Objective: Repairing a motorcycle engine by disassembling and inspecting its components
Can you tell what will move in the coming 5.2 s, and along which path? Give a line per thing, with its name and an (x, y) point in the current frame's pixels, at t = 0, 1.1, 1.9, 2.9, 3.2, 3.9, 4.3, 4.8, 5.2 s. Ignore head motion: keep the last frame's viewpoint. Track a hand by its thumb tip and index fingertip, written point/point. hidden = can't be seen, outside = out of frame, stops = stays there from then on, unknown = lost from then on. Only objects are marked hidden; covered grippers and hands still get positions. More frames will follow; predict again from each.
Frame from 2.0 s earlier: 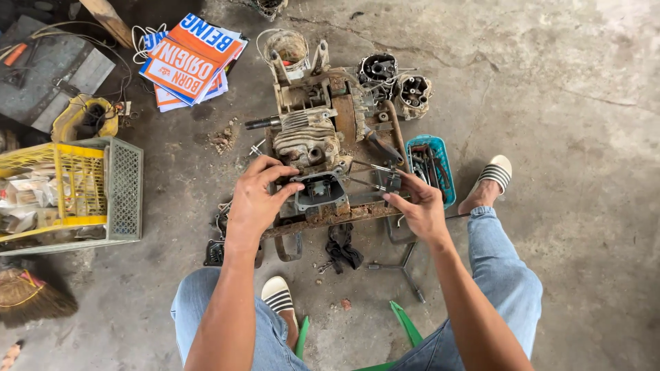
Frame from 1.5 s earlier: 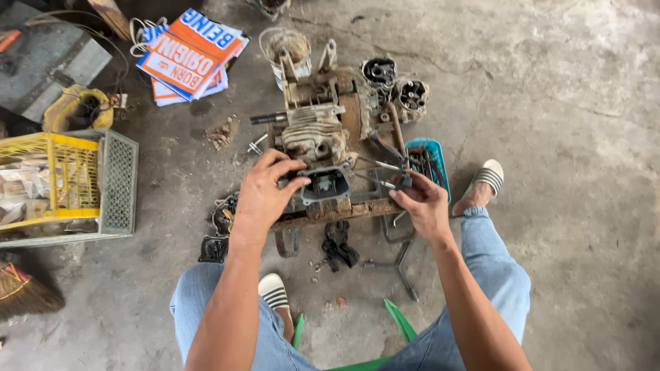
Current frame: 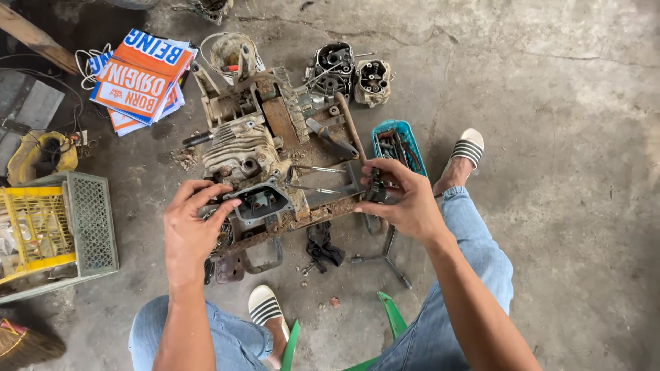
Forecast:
black carburetor spacer plate: (376, 189) (371, 203) (371, 205) (380, 196) (377, 201) (378, 191) (378, 197) (379, 189) (379, 183)
left hand: (239, 198)/(229, 188) (325, 219)/(347, 225) (354, 233)/(350, 229) (333, 214)/(326, 212) (309, 204)/(303, 200) (265, 193)/(251, 179) (267, 194)/(254, 180) stops
right hand: (354, 208)/(366, 164) (378, 207)/(391, 187) (380, 219)/(377, 174) (359, 220)/(381, 167) (355, 215)/(374, 163) (376, 213)/(387, 164) (384, 217)/(383, 167) (373, 217)/(381, 164) (373, 206)/(385, 161)

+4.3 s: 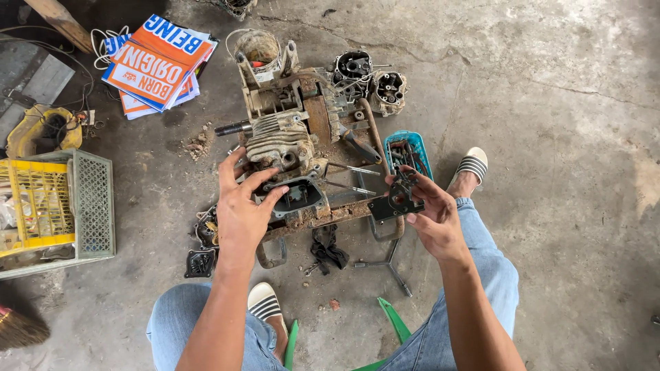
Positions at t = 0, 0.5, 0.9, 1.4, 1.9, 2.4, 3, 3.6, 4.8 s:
black carburetor spacer plate: (398, 198) (399, 191) (393, 186) (386, 181) (386, 177) (387, 176) (383, 180) (382, 179) (331, 170)
right hand: (403, 217)/(405, 170) (392, 217)/(403, 167) (388, 207)/(402, 166) (386, 204)/(395, 161) (390, 203)/(396, 160) (399, 204)/(399, 160) (391, 210)/(393, 164) (386, 205)/(392, 161) (338, 200)/(347, 150)

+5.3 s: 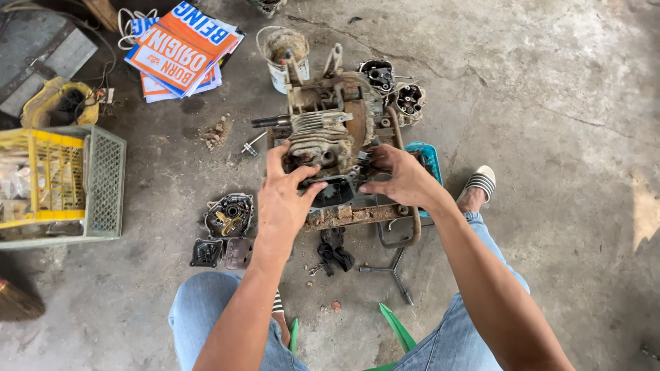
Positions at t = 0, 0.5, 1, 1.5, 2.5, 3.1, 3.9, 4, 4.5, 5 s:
left hand: (323, 184)/(317, 173) (325, 187)/(316, 170) (365, 194)/(386, 157) (356, 204)/(370, 139) (314, 193)/(310, 178) (311, 186)/(311, 176) (311, 186)/(311, 175) (312, 188)/(312, 175) (312, 189)/(313, 174) (319, 189)/(315, 174)
right hand: (359, 192)/(365, 158) (359, 198)/(363, 148) (381, 217)/(408, 174) (379, 202)/(407, 182) (362, 192)/(371, 175) (364, 181)/(379, 158) (362, 185)/(376, 160) (362, 185)/(375, 160) (358, 185)/(373, 159) (368, 200)/(396, 162)

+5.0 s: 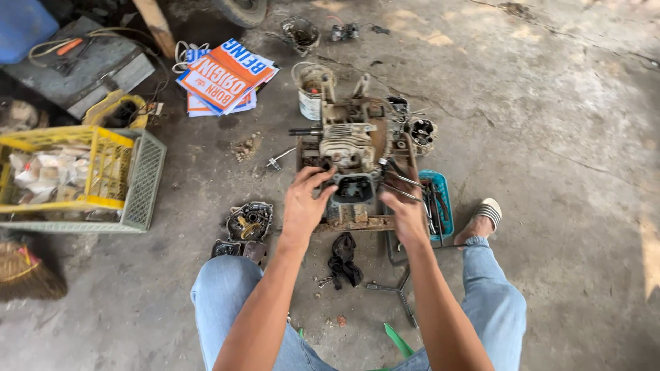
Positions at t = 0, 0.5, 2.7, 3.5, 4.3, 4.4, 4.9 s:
rusty brown muffler: (256, 253) (256, 253) (256, 253) (261, 267) (170, 196) (189, 188) (273, 212)
left hand: (337, 184)/(335, 170) (314, 214)/(313, 176) (216, 265)/(200, 253) (266, 280)/(250, 274) (175, 224)/(147, 196) (180, 215)/(167, 193) (252, 232)/(242, 209)
right hand: (377, 202)/(403, 172) (409, 189)/(431, 166) (524, 265)/(516, 264) (466, 314)/(466, 306) (398, 252)/(398, 250) (380, 264)/(382, 260) (352, 275)/(360, 274)

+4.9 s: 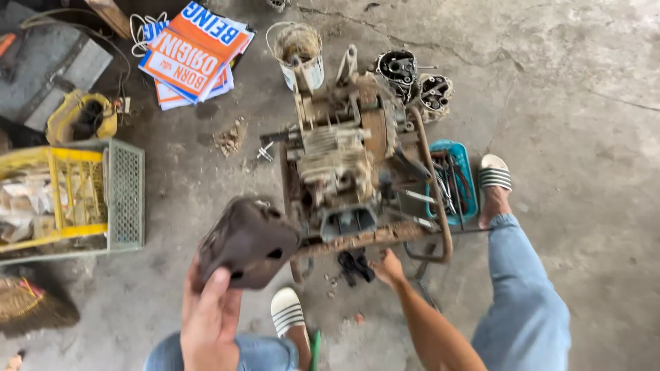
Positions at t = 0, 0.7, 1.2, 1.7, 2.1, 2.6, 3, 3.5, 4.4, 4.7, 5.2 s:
rusty brown muffler: (249, 244) (240, 207) (248, 225) (267, 222) (283, 206) (277, 208) (295, 218) (284, 242) (233, 292) (280, 292) (317, 277)
black rag: (355, 266) (365, 264) (380, 338) (440, 221) (429, 202) (507, 244) (286, 342) (393, 283) outside outside (343, 344)
left hand: (226, 274)/(215, 242) (192, 233)/(205, 209) (204, 234)/(206, 213) (224, 224)/(236, 212) (257, 221)/(251, 196) (241, 223)/(264, 199) (268, 233)/(274, 209) (273, 241)/(257, 192) (223, 312)/(213, 226) (283, 317)/(262, 225) (340, 301)/(302, 227)
right hand: (367, 263)/(377, 259) (374, 286)/(366, 273) (419, 287)/(432, 265) (503, 166)/(496, 173) (421, 223)/(450, 182) (518, 242)/(526, 234) (309, 293)/(327, 247) (438, 245)/(436, 210) (327, 338)/(312, 316) (335, 307)/(311, 288) (376, 267)/(367, 249)

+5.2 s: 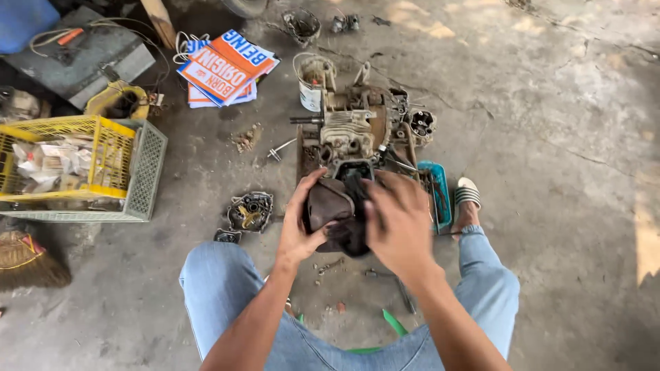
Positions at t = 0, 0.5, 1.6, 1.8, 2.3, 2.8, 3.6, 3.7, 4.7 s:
rusty brown muffler: (330, 211) (341, 252) (323, 192) (322, 193) (311, 187) (332, 209) (337, 207) (336, 208) (325, 207)
black rag: (358, 214) (380, 260) (346, 267) (367, 236) (388, 239) (373, 227) (395, 212) (413, 205) (363, 235)
left hand: (344, 230)/(325, 174) (342, 283)/(353, 209) (331, 208)/(305, 170) (331, 214)/(302, 174) (318, 216)/(291, 166) (340, 238)/(319, 175) (350, 240)/(330, 182) (348, 241)/(330, 180) (342, 218)/(313, 177)
right hand: (374, 201)/(370, 187) (368, 228)/(353, 226) (354, 257)/(349, 239) (381, 227)/(384, 211) (398, 231)/(394, 229) (362, 235)/(358, 199) (395, 208)/(397, 197) (423, 190)/(427, 194) (367, 233)/(367, 216)

